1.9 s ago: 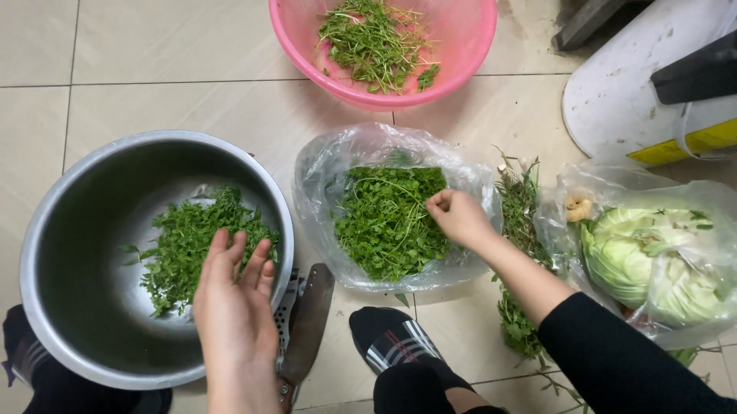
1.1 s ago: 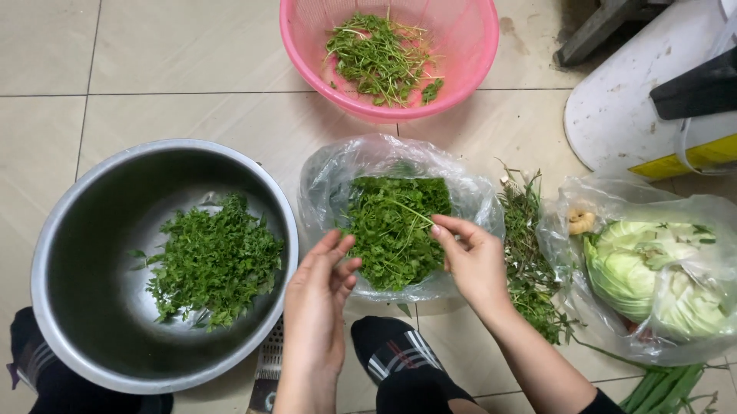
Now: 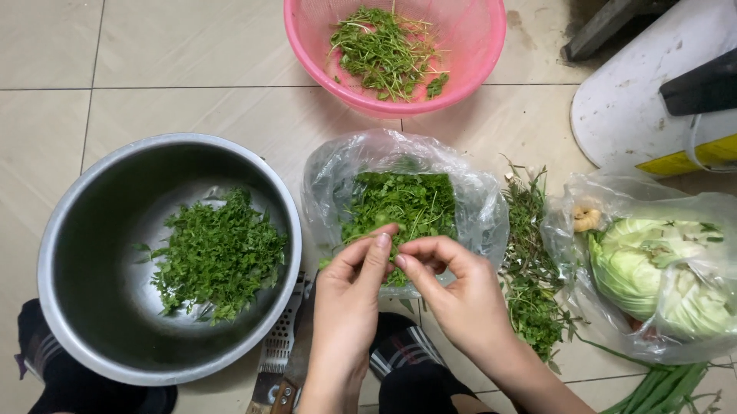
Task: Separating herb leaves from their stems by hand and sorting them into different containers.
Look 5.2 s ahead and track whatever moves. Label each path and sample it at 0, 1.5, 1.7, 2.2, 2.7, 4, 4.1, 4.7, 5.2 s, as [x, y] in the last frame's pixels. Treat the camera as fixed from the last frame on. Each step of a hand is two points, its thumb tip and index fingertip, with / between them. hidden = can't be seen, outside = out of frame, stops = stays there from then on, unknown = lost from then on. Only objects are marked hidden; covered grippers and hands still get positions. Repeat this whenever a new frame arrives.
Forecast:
thin green herb sprig: [389, 258] [440, 245] [466, 272] [469, 271] hidden hidden hidden hidden hidden
leafy herb sprig with thick forked stem: hidden hidden hidden hidden hidden [471, 174] [470, 175] [430, 249] [405, 244]
left hand: [385, 243]/[399, 237] [346, 249]/[350, 236] [261, 249]/[257, 234] [264, 253]/[237, 233] [323, 251]/[314, 218] [370, 258]/[367, 231] [375, 259]/[375, 234] [405, 260]/[404, 239] [377, 260]/[389, 242]
right hand: [403, 267]/[400, 254] [433, 253]/[428, 249] [450, 241]/[441, 239] [453, 237]/[444, 236] [454, 15]/[474, 21] [499, 183]/[493, 181] [506, 184]/[502, 181] [431, 312]/[419, 305] [450, 232]/[439, 211]

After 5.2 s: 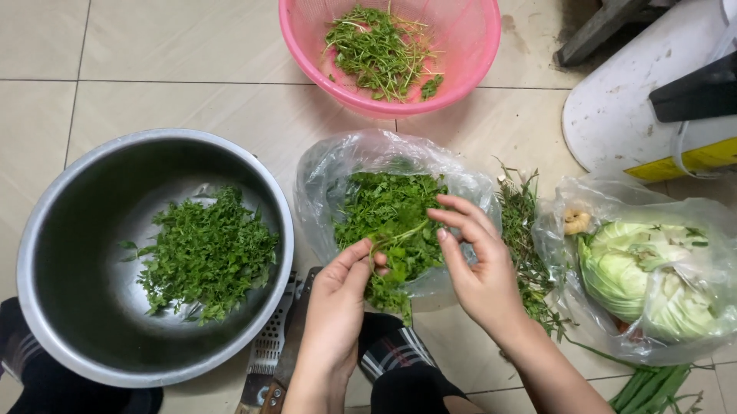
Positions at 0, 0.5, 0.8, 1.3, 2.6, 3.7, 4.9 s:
leafy herb sprig with thick forked stem: [396, 247] [398, 245] [410, 242] [423, 237] [418, 260] [422, 250] [403, 254]
left hand: [368, 264]/[380, 246] [368, 265]/[380, 246] [374, 271]/[380, 232] [401, 266]/[397, 258] [387, 265]/[360, 209] [415, 274]/[416, 254] [391, 265]/[391, 257]
right hand: [441, 236]/[430, 215] [439, 236]/[419, 216] [432, 239]/[414, 235] [441, 240]/[430, 229] [430, 252]/[417, 253] [427, 259]/[422, 248] [408, 267]/[406, 257]

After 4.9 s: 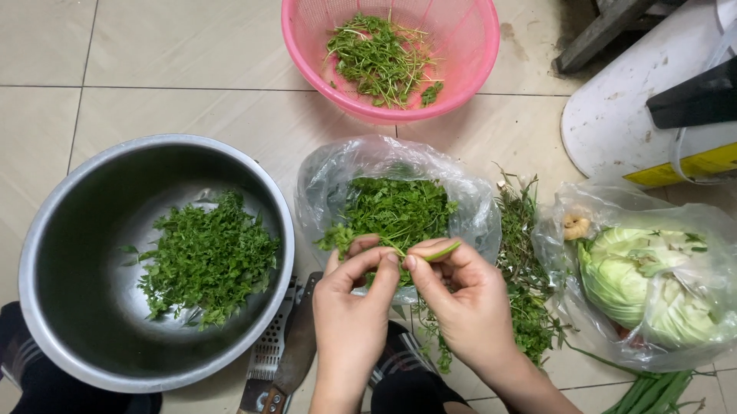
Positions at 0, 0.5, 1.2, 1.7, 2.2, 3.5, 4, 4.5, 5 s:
leafy herb sprig with thick forked stem: [408, 256] [440, 243] [437, 240] [433, 243] [436, 240] [430, 234] [446, 234] [448, 243] [446, 247]
left hand: [395, 267]/[395, 259] [202, 272]/[174, 266] [395, 268]/[388, 242] [368, 270]/[372, 255] [284, 247]/[288, 235] [427, 279]/[427, 255] [431, 284]/[427, 253] [402, 278]/[421, 260] [396, 265]/[410, 280]
right hand: [412, 269]/[410, 259] [441, 249]/[434, 237] [446, 245]/[440, 235] [442, 247]/[436, 237] [442, 246]/[432, 241] [441, 252]/[417, 237] [447, 245]/[438, 236] [437, 254]/[434, 240] [435, 258]/[436, 245]

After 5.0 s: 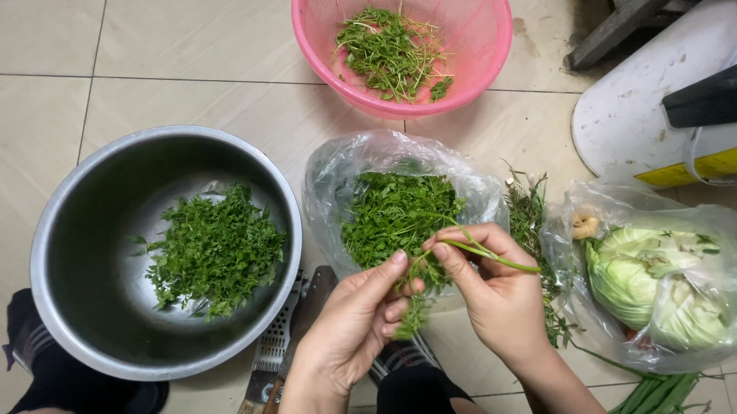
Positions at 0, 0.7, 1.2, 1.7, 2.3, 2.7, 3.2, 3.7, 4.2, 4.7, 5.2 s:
leafy herb sprig with thick forked stem: [451, 244] [448, 253] [448, 252] [442, 268] [460, 268] [463, 259] [458, 256] [462, 255] [484, 238] stops
left hand: [400, 262]/[414, 276] [418, 264]/[415, 242] [420, 265]/[414, 241] [409, 266]/[405, 252] [276, 248]/[264, 233] [216, 259]/[207, 259] [403, 268]/[400, 246] [373, 263]/[373, 249] [270, 246]/[266, 236] [353, 241]/[364, 216] [420, 267]/[422, 246]
right hand: [440, 255]/[441, 242] [431, 258]/[441, 252] [433, 257]/[438, 250] [421, 269]/[432, 265] [431, 258]/[441, 258] [437, 251]/[449, 249] [435, 253]/[445, 251] [435, 255]/[440, 255] [453, 235]/[444, 235] [451, 234]/[442, 225] [459, 234]/[464, 230]

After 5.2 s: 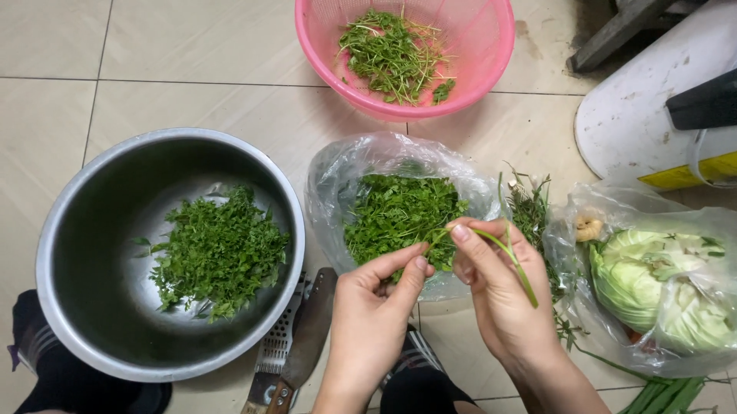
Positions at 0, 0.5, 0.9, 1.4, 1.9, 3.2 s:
leafy herb sprig with thick forked stem: [488, 238] [475, 250] [476, 246] [450, 257] [374, 244] hidden
left hand: [423, 271]/[425, 250] [408, 275]/[409, 259] [405, 269]/[408, 258] [380, 260]/[382, 247] [294, 244]/[301, 228] [252, 243]/[239, 224]
right hand: [463, 239]/[468, 235] [450, 251]/[457, 245] [453, 246]/[459, 242] [419, 251]/[428, 248] [341, 236]/[355, 229] [417, 231]/[411, 229]

